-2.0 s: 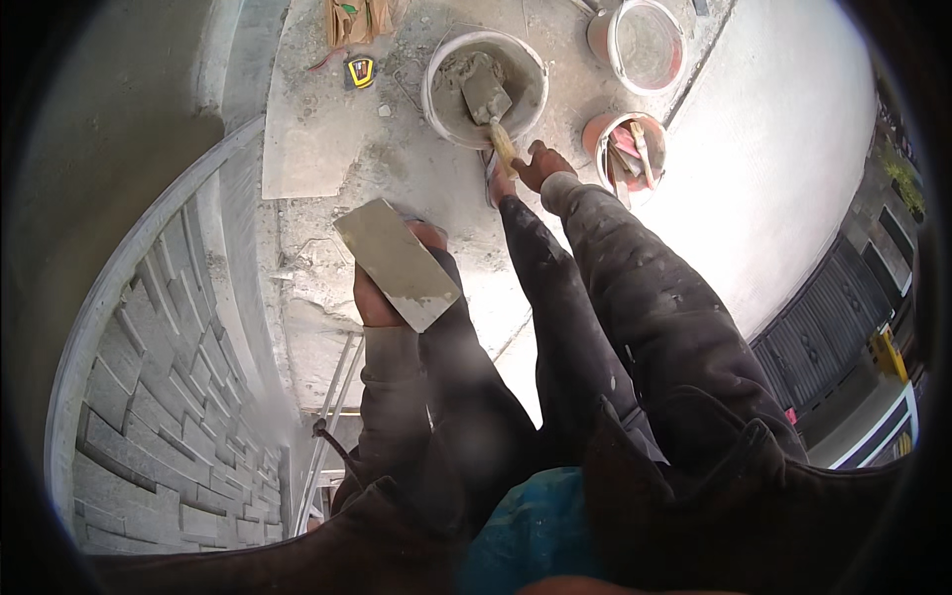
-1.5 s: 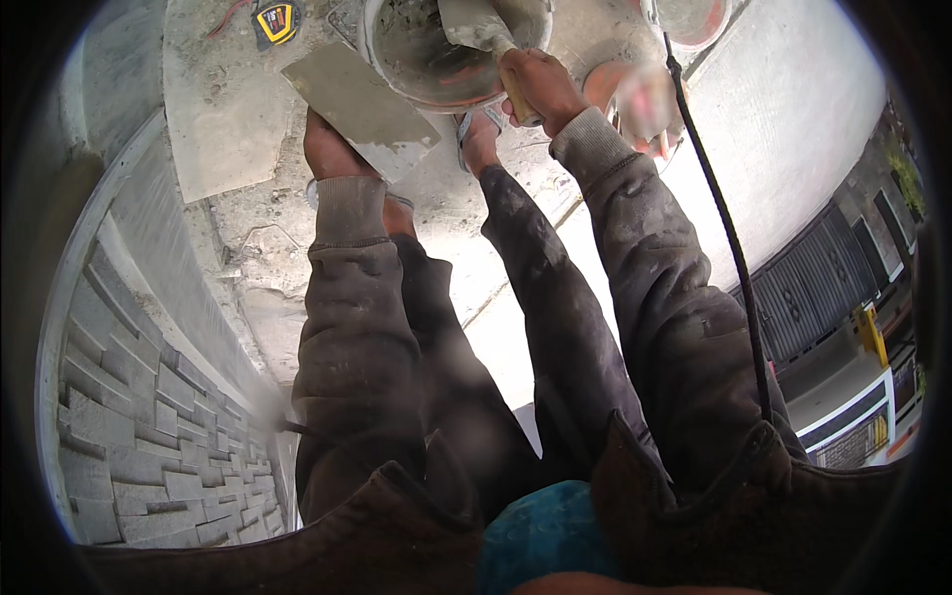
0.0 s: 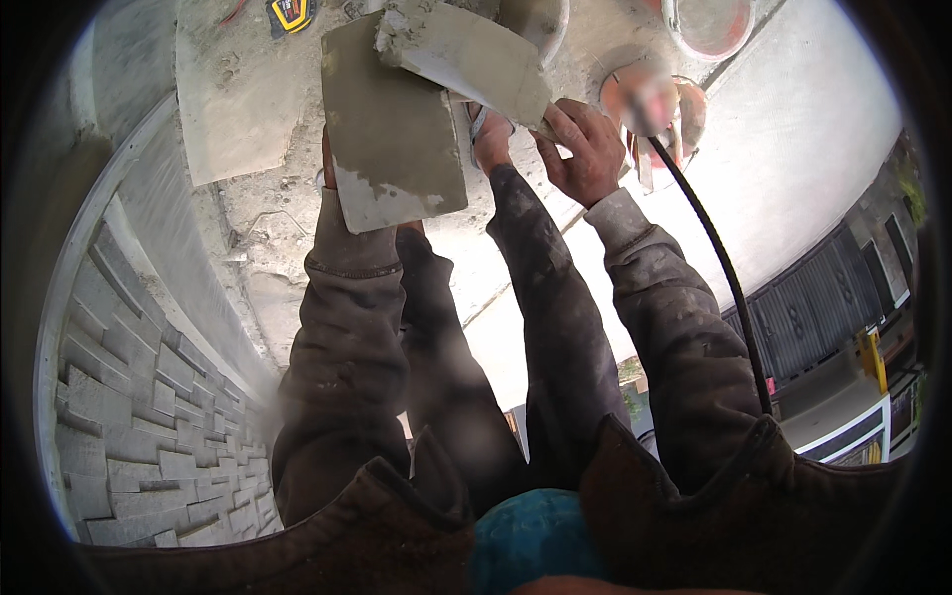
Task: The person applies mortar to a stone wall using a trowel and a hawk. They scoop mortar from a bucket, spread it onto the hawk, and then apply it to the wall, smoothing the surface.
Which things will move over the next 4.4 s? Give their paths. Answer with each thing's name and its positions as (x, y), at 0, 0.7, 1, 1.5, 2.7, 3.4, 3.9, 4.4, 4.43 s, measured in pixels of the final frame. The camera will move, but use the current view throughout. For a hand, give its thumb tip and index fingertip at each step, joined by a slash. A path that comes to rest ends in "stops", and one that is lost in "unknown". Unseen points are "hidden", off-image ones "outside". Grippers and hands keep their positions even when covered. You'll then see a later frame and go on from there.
rectangular plastering float (hawk) with wooden handle: (391, 126) (338, 130) (348, 128) (349, 129) (267, 217) hidden hidden hidden hidden
metal trowel with wooden handle: (491, 74) (508, 69) (486, 44) (480, 50) (526, 47) outside hidden hidden hidden
left hand: (339, 112)/(376, 87) (293, 130)/(314, 103) (301, 128)/(327, 97) (302, 132)/(326, 106) (187, 261)/(214, 177) unknown
right hand: (539, 135)/(542, 108) (518, 82)/(515, 91) (519, 46)/(525, 50) (501, 78)/(503, 66) (578, 119)/(587, 92) unknown

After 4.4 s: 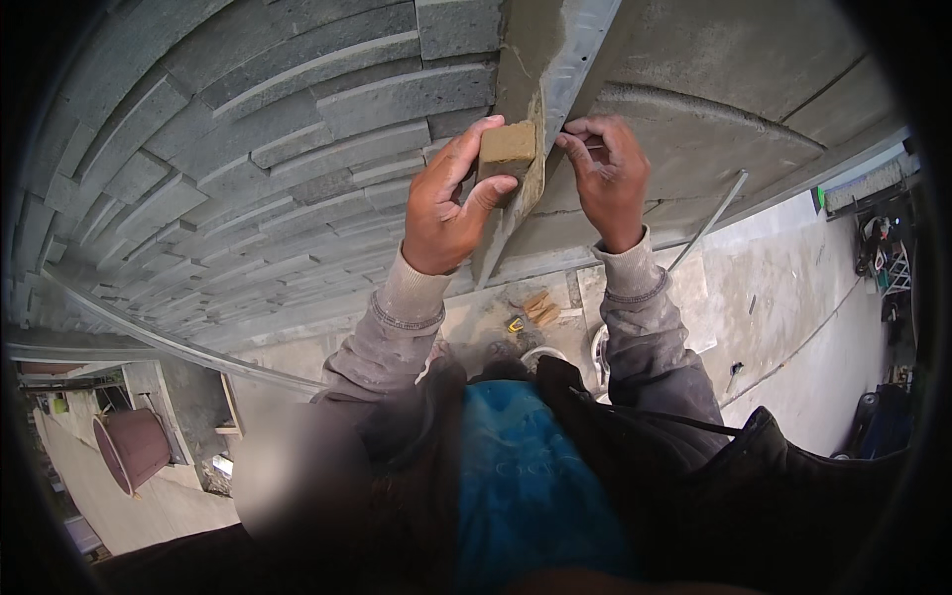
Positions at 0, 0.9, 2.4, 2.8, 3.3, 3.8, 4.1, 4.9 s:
rectangular plastering float (hawk) with wooden handle: (524, 161) (496, 112) (466, 132) (483, 139) (475, 114) (496, 143) (493, 66) (483, 69)
left hand: (509, 171)/(485, 112) (487, 117)/(473, 64) (459, 138)/(437, 97) (480, 140)/(463, 98) (464, 114)/(447, 67) (475, 154)/(460, 91) (493, 60)/(460, 7) (483, 60)/(459, 11)
right hand: (567, 139)/(576, 126) (560, 136)/(598, 139) (544, 285)/(559, 283) (549, 295)/(564, 291) (541, 293)/(556, 285) (543, 293)/(557, 286) (538, 294)/(553, 286) (538, 303)/(551, 298)

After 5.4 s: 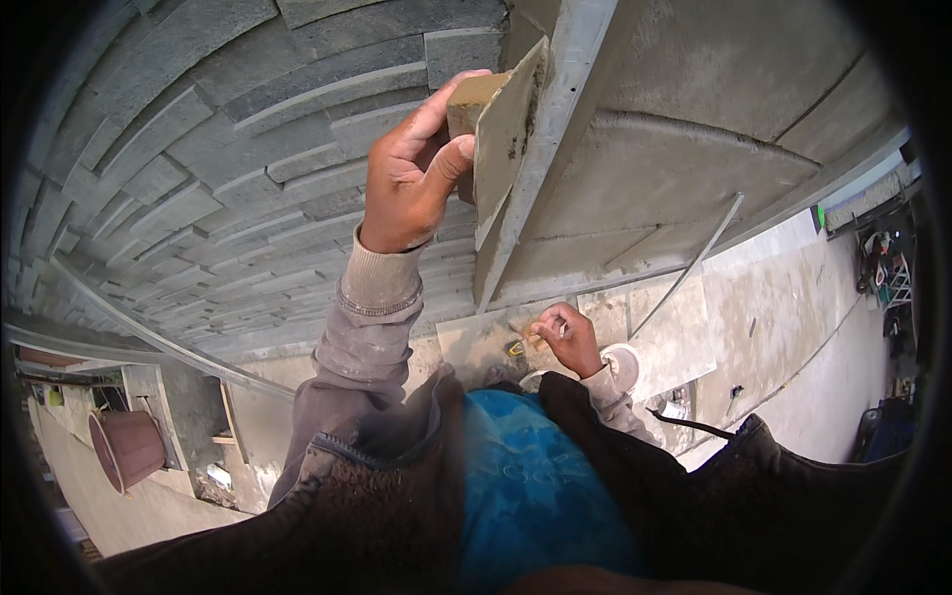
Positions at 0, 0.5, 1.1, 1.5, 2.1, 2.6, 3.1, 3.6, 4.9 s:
rectangular plastering float (hawk) with wooden handle: (504, 138) (495, 66) (475, 84) (487, 80) (496, 98) (498, 69) outside outside outside
left hand: (478, 134)/(472, 67) (491, 47)/(470, 3) (463, 69)/(443, 24) (480, 66)/(461, 24) (474, 91)/(468, 34) (480, 61)/(467, 14) outside outside outside

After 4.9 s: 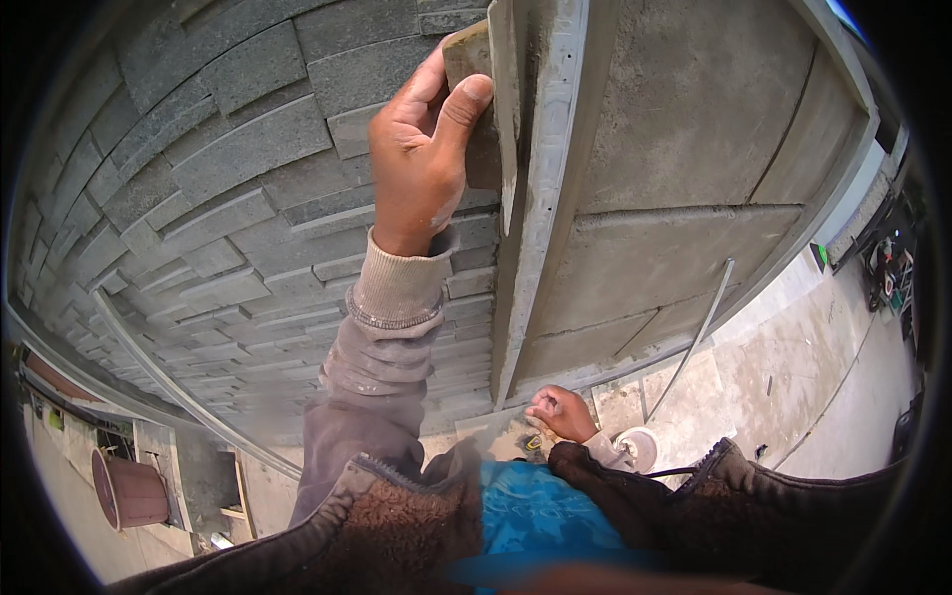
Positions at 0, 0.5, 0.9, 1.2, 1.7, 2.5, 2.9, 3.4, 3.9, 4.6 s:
rectangular plastering float (hawk) with wooden handle: (498, 104) (497, 91) (473, 30) outside outside (432, 220) (582, 306) outside outside outside
left hand: (494, 76)/(477, 32) (477, 56)/(481, 24) outside outside outside (366, 238)/(393, 174) (501, 315)/(529, 261) (289, 340)/(296, 326) (283, 323)/(292, 314) (293, 320)/(295, 309)
right hand: (530, 412)/(539, 403) (530, 411)/(537, 402) (526, 408)/(532, 398) (529, 407)/(536, 399) (522, 407)/(530, 398) (541, 386)/(547, 370) (556, 342)/(571, 307) outside outside outside

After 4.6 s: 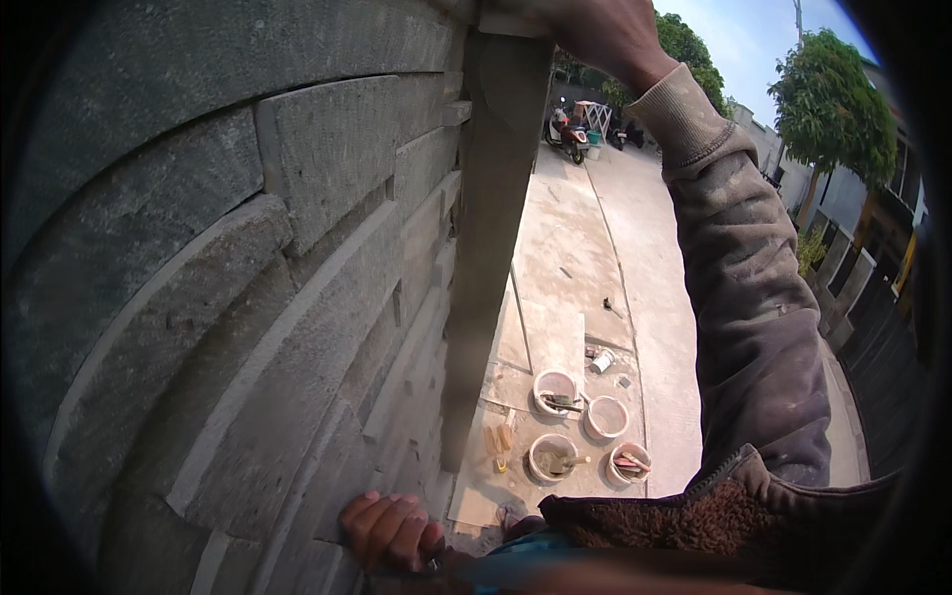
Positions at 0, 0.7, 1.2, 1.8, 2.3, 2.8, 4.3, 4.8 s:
rectangular plastering float (hawk) with wooden handle: (515, 18) (525, 136) (538, 14) (517, 14) (516, 13) (524, 75) (515, 42) (501, 55)
right hand: outside (525, 140)/(502, 115) (570, 9)/outside outside outside (531, 61)/(518, 36) (538, 32)/(513, 8) (535, 56)/(521, 25)

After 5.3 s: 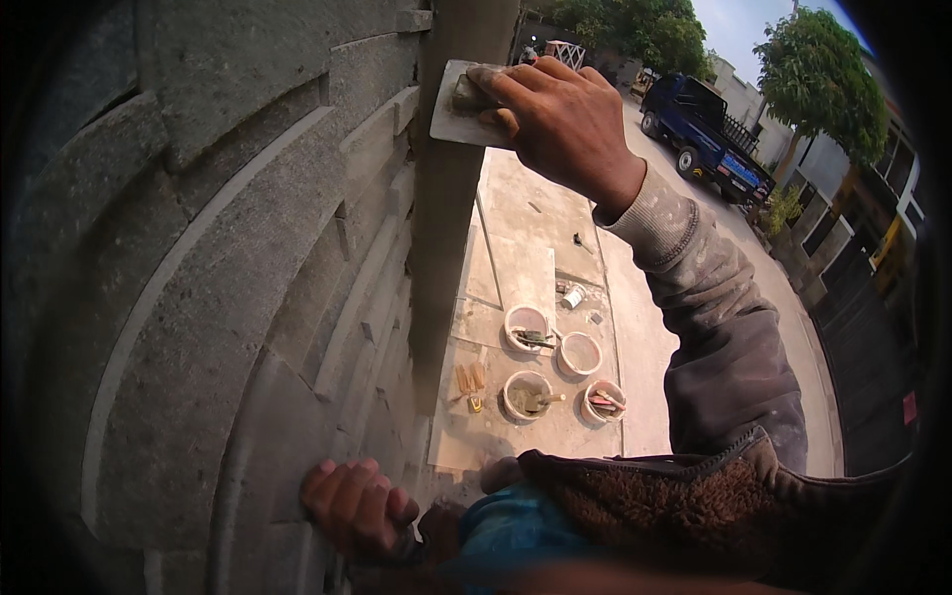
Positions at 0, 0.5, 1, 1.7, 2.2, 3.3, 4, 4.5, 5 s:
rectangular plastering float (hawk) with wooden handle: (491, 107) (477, 18) (468, 19) (491, 173) (462, 110) (502, 338) (508, 402) (500, 432) (509, 445)
left hand: (399, 496)/(378, 483) (394, 496)/(381, 485) (398, 497)/(379, 487) (395, 501)/(384, 487) (397, 500)/(383, 486) (435, 501)/(416, 495) (506, 415)/(492, 396) (497, 434)/(493, 431) (501, 447)/(506, 441)
right hand: (499, 113)/(482, 75) (522, 3)/outside (501, 17)/outside (481, 185)/(453, 165) (501, 80)/(482, 62) (510, 333)/(504, 295) (537, 405)/(529, 387) (559, 409)/(566, 403) (543, 401)/(545, 400)

